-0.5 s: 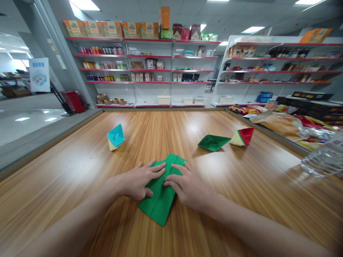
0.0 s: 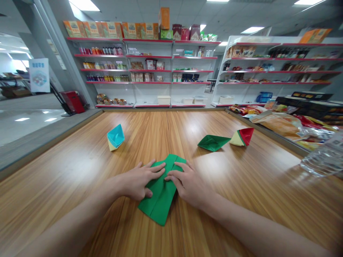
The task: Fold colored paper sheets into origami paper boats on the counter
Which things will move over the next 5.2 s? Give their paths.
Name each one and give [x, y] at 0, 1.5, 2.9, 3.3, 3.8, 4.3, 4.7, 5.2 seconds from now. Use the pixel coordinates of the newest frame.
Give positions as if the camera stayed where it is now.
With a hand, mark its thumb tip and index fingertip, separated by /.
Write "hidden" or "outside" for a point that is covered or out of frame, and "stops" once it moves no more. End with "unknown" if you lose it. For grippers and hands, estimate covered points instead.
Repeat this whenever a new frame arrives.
green folded paper sheet: [162, 188] [166, 169] [155, 157] [163, 163] [164, 162] [166, 177] [165, 180] [163, 182]
left hand: [149, 195]/[169, 174] [161, 180]/[165, 159] [137, 149]/[152, 147] [153, 163]/[156, 156] [163, 176]/[166, 168] [161, 181]/[168, 178] [163, 186]/[169, 181] [162, 188]/[173, 174]
right hand: [174, 177]/[166, 180] [183, 166]/[179, 155] [183, 178]/[165, 174] [182, 180]/[167, 180] [181, 175]/[172, 173] [178, 171]/[175, 171] stops

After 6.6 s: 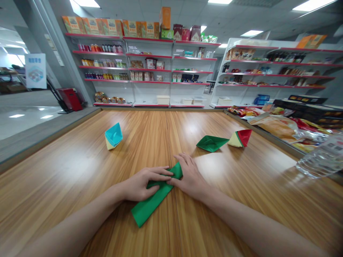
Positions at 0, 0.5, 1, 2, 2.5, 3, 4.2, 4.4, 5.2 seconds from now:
left hand: [159, 188]/[176, 181] [164, 193]/[175, 174] [163, 194]/[174, 175] stops
right hand: [171, 179]/[174, 157] [178, 166]/[177, 167] [175, 173]/[177, 176] [164, 245]/[155, 238] [165, 226]/[162, 226] [174, 184]/[184, 191] [173, 188]/[179, 193] [176, 180]/[182, 185] [183, 161]/[187, 169]

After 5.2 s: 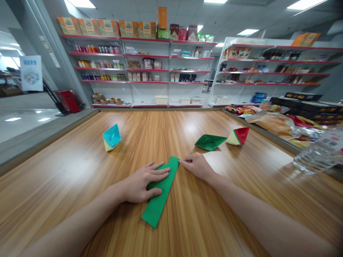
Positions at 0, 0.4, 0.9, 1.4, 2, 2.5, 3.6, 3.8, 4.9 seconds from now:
green folded paper sheet: [161, 190] [161, 189] [160, 175] [163, 170] [165, 166] [164, 167] [165, 171] stops
right hand: [181, 160]/[185, 168] [186, 160]/[181, 159] [182, 164]/[184, 165] [168, 176]/[166, 161] [166, 182]/[164, 155] unknown

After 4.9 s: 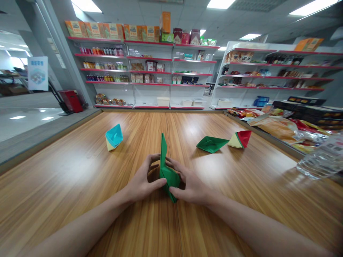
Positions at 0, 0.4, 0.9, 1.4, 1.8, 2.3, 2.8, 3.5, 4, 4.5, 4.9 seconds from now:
green folded paper sheet: [168, 172] [169, 178] [172, 184] [171, 189] [171, 190] [173, 182] [173, 191] [173, 197] [173, 197] [172, 202] [173, 203]
left hand: [166, 179]/[165, 158] [167, 182]/[165, 163] [168, 180]/[167, 177] [169, 184]/[166, 183] [168, 186]/[167, 182] [168, 186]/[166, 175] [171, 185]/[169, 161] [164, 181]/[172, 167] [168, 180]/[175, 170] [161, 182]/[171, 164] [159, 187]/[172, 166]
right hand: [172, 190]/[166, 159] [171, 196]/[168, 161] [170, 192]/[166, 166] [170, 191]/[163, 167] [171, 192]/[164, 169] [179, 188]/[173, 160] [176, 188]/[169, 163] [180, 174]/[171, 173] [186, 183]/[178, 184] [178, 187]/[173, 193] [169, 193]/[175, 197]

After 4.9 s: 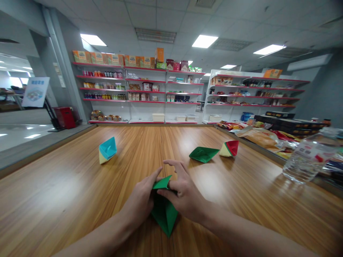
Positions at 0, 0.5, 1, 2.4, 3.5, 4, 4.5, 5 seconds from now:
green folded paper sheet: [165, 204] [163, 205] [172, 193] [163, 195] [165, 195] [164, 196] stops
left hand: [151, 191]/[163, 169] [153, 191]/[163, 170] [158, 190]/[163, 187] [162, 187]/[165, 169] [156, 181]/[163, 172] [155, 181]/[158, 179] [155, 187]/[164, 183] [158, 187]/[168, 179]
right hand: [161, 192]/[166, 197] [163, 189]/[164, 192] [172, 168]/[177, 173] [159, 202]/[161, 178] [169, 194]/[165, 181] [169, 196]/[164, 180] [168, 195]/[164, 181] [168, 181]/[165, 182]

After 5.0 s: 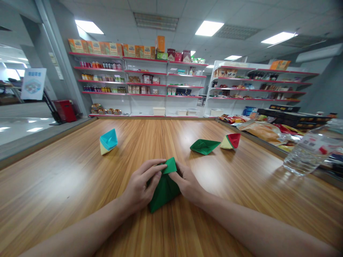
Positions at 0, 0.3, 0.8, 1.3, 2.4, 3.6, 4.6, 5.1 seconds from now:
green folded paper sheet: [165, 186] [164, 190] [163, 181] [162, 178] [166, 177] [157, 173] stops
left hand: [159, 175]/[169, 167] [162, 171]/[167, 163] [160, 165]/[166, 165] [159, 166]/[165, 168] [168, 181]/[170, 168] [149, 156]/[155, 163] [155, 163]/[157, 161] [152, 167]/[156, 163]
right hand: [169, 169]/[165, 170] [166, 173]/[165, 178] [168, 168]/[166, 171] [173, 169]/[170, 178] [171, 164]/[171, 163] [165, 178]/[162, 183] [166, 179]/[159, 169] [162, 197]/[157, 173]

